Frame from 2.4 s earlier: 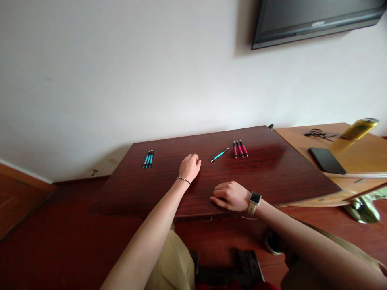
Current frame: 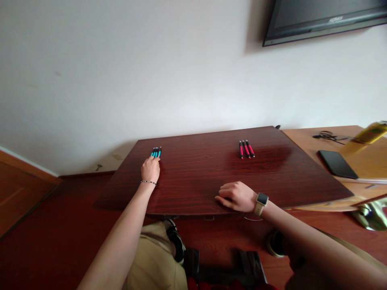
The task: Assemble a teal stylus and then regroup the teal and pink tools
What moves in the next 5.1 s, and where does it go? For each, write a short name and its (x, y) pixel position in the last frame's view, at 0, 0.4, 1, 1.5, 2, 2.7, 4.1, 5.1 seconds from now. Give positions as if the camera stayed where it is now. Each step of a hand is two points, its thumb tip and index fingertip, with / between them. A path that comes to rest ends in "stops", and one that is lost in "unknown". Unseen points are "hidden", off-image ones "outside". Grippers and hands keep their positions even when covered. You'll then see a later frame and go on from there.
pink stylus pen: (241, 149) (241, 149) (241, 149) (241, 149) (241, 149) (241, 149) (164, 159) (157, 159)
left hand: (158, 162)/(161, 160) (157, 162)/(160, 161) (159, 162)/(162, 161) (158, 162)/(161, 161) (157, 163)/(161, 162) (181, 172)/(186, 173) (145, 169)/(147, 166) (149, 167)/(155, 162)
right hand: (218, 198)/(227, 203) (218, 198)/(227, 203) (218, 199)/(227, 203) (218, 198)/(227, 203) (218, 198)/(227, 203) (228, 175)/(228, 174) (164, 164)/(164, 161) (157, 166)/(159, 163)

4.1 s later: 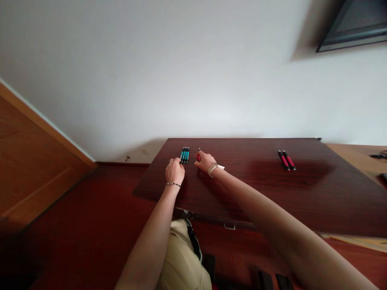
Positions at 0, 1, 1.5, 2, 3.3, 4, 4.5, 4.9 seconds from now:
pink stylus pen: (198, 157) (190, 157) stops
pink stylus pen: (284, 160) (284, 160) (284, 160) (283, 159) (193, 156) stops
pink stylus pen: (290, 160) (290, 160) (290, 160) (290, 160) (290, 160) (290, 160) (287, 160) (263, 153)
left hand: (180, 164)/(182, 162) (183, 164)/(187, 160) (183, 164)/(188, 158) (197, 162)/(202, 157) (189, 167)/(187, 167) (189, 164)/(189, 165) stops
right hand: (196, 163)/(197, 159) (189, 164)/(190, 160) (190, 164)/(192, 156) (283, 159)/(289, 159) (191, 155)/(195, 157) (206, 155)/(206, 153) (285, 156)/(286, 158) (261, 152)/(267, 160)

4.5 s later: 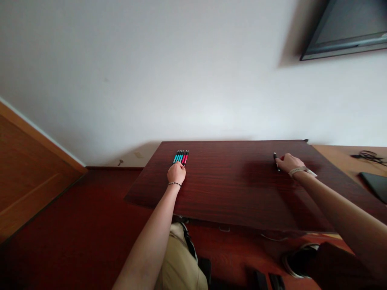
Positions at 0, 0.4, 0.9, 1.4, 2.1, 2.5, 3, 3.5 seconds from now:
pink stylus pen: (277, 162) (254, 156) (193, 161) (188, 160) stops
left hand: (183, 167)/(183, 168) (183, 167)/(183, 169) (181, 169)/(183, 170) (183, 168)/(183, 169) (185, 167)/(184, 167) (184, 167)/(183, 167) (217, 179)/(218, 179) (252, 207)/(250, 199)
right hand: (274, 159)/(276, 160) (252, 155)/(257, 162) (192, 160)/(195, 161) (187, 158)/(189, 159) (186, 160)/(189, 159) (185, 159)/(189, 158) (222, 183)/(221, 185) (249, 208)/(250, 207)

